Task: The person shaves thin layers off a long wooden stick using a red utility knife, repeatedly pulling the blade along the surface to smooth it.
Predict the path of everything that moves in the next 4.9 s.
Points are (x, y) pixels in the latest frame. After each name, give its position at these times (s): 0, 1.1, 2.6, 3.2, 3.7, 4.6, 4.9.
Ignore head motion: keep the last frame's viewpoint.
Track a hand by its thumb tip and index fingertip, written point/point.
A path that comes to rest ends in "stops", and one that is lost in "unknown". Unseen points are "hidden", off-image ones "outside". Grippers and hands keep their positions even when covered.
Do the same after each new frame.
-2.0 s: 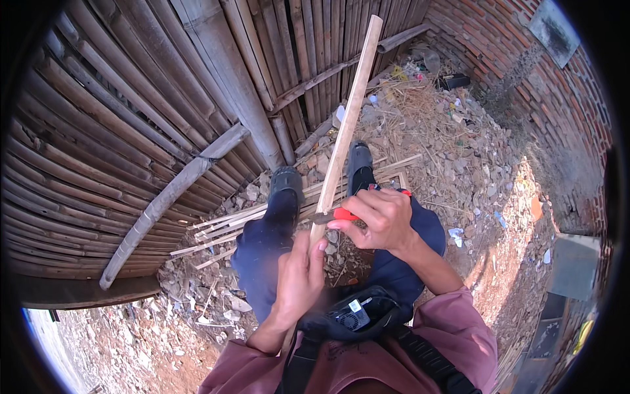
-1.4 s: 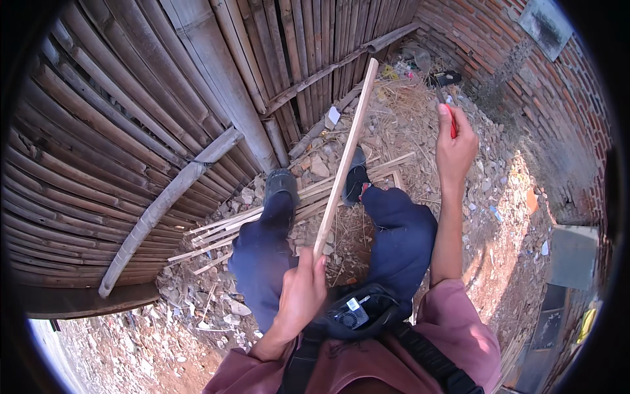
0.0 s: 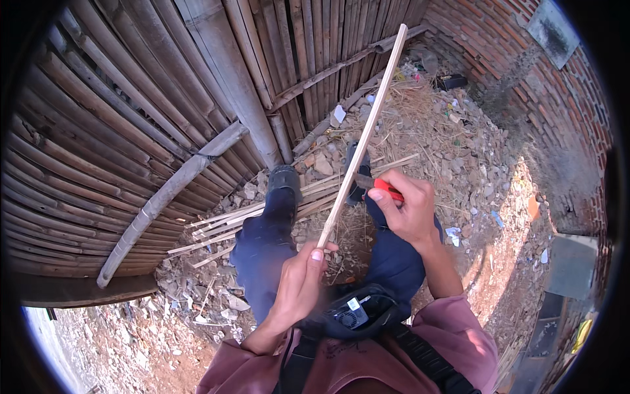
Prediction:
long pale wooden stick: (349, 177) (341, 181) (348, 183) (350, 187) (348, 202) (348, 188) (354, 211)
red utility knife: (388, 190) (371, 200) (367, 232) (358, 238) (433, 159) (362, 241) (453, 146)
left hand: (317, 249)/(330, 250) (324, 251)/(319, 252) (321, 255)/(328, 254) (328, 259)/(328, 248) (321, 272)/(324, 271) (331, 266)/(326, 255) (331, 280)/(327, 274)
right hand: (367, 191)/(379, 188) (350, 201)/(368, 198) (345, 244)/(362, 225) (336, 251)/(354, 235) (422, 147)/(422, 148) (347, 242)/(365, 228) (439, 139)/(438, 146)

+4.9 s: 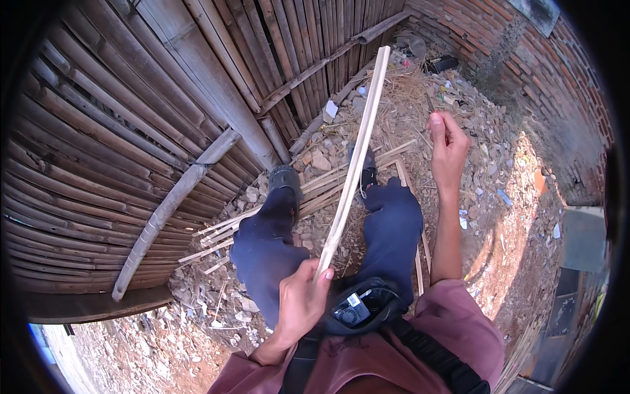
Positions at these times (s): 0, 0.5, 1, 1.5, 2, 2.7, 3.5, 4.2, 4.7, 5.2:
long pale wooden stick: (345, 200) (336, 178) (349, 199) (332, 180) (331, 183) (299, 189) (298, 184) (300, 186) (327, 172) (328, 165)
red utility knife: (439, 124) (353, 234) (434, 134) (350, 233) (349, 226) (401, 232) (404, 298) (416, 211) (374, 189) (362, 191)
left hand: (327, 270)/(324, 264) (323, 254)/(321, 244) (326, 273)/(322, 265) (327, 256)/(315, 244) (322, 251)/(314, 240) (304, 240)/(296, 230) (306, 235)/(299, 227) (301, 232)/(304, 223) (305, 235)/(327, 237) (306, 223)/(328, 223)
right hand: (423, 119)/(424, 127) (332, 247)/(348, 229) (408, 132)/(416, 138) (330, 248)/(346, 231) (332, 238)/(350, 222) (381, 258)/(381, 242) (393, 315)/(392, 307) (390, 210)/(387, 195) (342, 196)/(341, 164) (331, 198)/(332, 174)

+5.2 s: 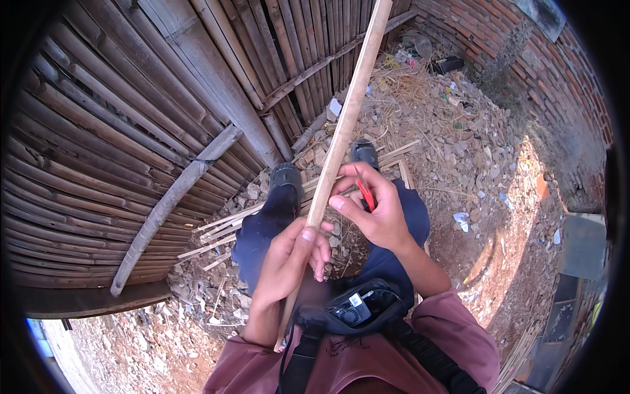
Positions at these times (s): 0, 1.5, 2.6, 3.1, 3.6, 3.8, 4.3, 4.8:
long pale wooden stick: (332, 165) (334, 175) (305, 161) (307, 167) (305, 171) (302, 172) (325, 187) (311, 175)
red utility knife: (366, 194) (378, 151) (330, 194) (327, 203) (326, 197) (325, 194) (380, 90) (393, 78)
left hand: (308, 225)/(330, 225) (307, 234)/(307, 246) (304, 223)/(312, 226) (311, 222)/(309, 217) (309, 222)/(302, 223) (307, 222)/(299, 224) (317, 247)/(309, 246) (303, 232)/(308, 232)
right hand: (334, 201)/(336, 175) (356, 157)/(366, 143) (315, 208)/(325, 192) (316, 217)/(322, 199) (313, 209)/(322, 196) (311, 205)/(321, 192) (366, 86)/(372, 88) (382, 72)/(375, 78)

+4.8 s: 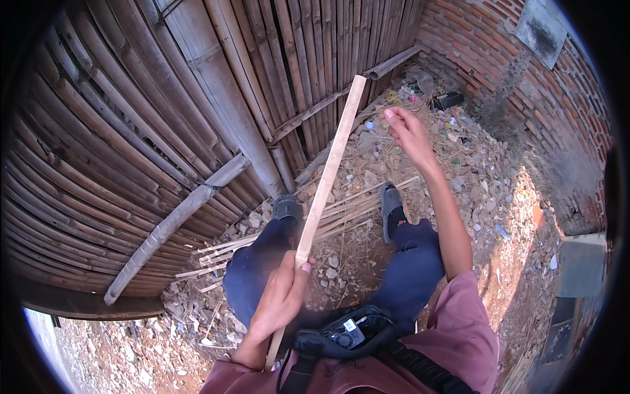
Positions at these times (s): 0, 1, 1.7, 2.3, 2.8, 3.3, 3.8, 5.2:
long pale wooden stick: (316, 211) (333, 191) (327, 191) (327, 193) (325, 199) (343, 209) (318, 201) (340, 226)
red utility knife: (396, 120) (345, 231) (342, 226) (346, 226) (358, 193) (408, 120) (398, 155) (401, 158)
left hand: (306, 263)/(311, 263) (312, 251)/(322, 265) (308, 249)/(317, 264) (311, 253)/(317, 264) (311, 254)/(316, 268) (318, 269)/(320, 283) (307, 265)/(314, 275) (315, 288)/(314, 301)
right hand: (387, 115)/(379, 120) (333, 244)/(342, 226) (331, 233)/(345, 217) (331, 239)/(343, 222) (341, 207)/(354, 196) (397, 115)/(399, 121) (386, 156)/(391, 154) (410, 127)/(375, 132)

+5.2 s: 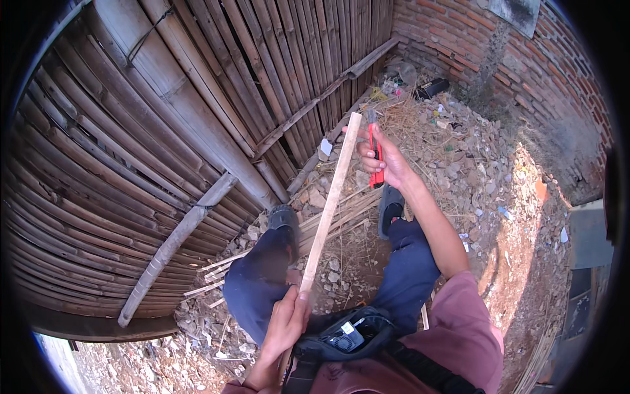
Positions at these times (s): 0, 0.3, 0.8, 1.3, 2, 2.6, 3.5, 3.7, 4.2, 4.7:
long pale wooden stick: (323, 230) (331, 231) (330, 237) (331, 238) (334, 208) (314, 188) (325, 194) (320, 198) (308, 230) (288, 230)
red utility knife: (376, 155) (370, 166) (371, 167) (369, 167) (379, 127) (364, 194) (349, 191) (349, 178) (349, 131) (372, 137)
left hand: (305, 293)/(306, 305) (306, 284)/(298, 271) outside outside (329, 263)/(316, 252) (295, 247)/(313, 264) (304, 250)/(317, 268) (304, 248)/(314, 268) (297, 268)/(305, 288) (282, 273)/(294, 290)
right hand: (379, 122)/(347, 133) (362, 135)/(353, 150) (359, 138)/(352, 153) (360, 138)/(352, 153) (372, 95)/(350, 109) (349, 212)/(348, 192) (331, 210)/(342, 188) (333, 189)/(345, 172) (336, 136)/(342, 132) (362, 128)/(371, 137)

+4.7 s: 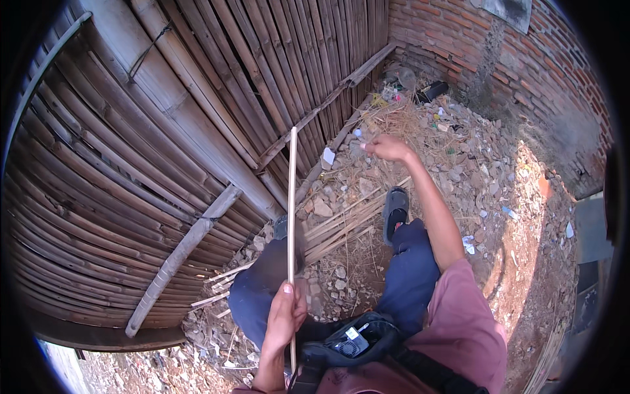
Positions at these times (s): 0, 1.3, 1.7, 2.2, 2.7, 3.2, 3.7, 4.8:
long pale wooden stick: (291, 241) (331, 217) (332, 216) (316, 212) (315, 210) (315, 210) (315, 219) (309, 215)
red utility knife: (372, 145) (367, 174) (369, 173) (344, 225) (331, 247) (330, 249) (348, 196) (328, 243)
left hand: (286, 283)/(299, 299) (309, 261)/(329, 284) (314, 262)/(332, 280) (299, 260)/(318, 276) (297, 262)/(317, 275) (297, 263)/(315, 278) (299, 265)/(314, 286) (296, 263)/(310, 283)
right hand: (361, 137)/(371, 145) (344, 170)/(334, 169) (346, 166)/(336, 166) (331, 235)/(338, 221) (321, 265)/(328, 245) (318, 264)/(328, 245) (331, 207)/(344, 199) (315, 257)/(327, 242)

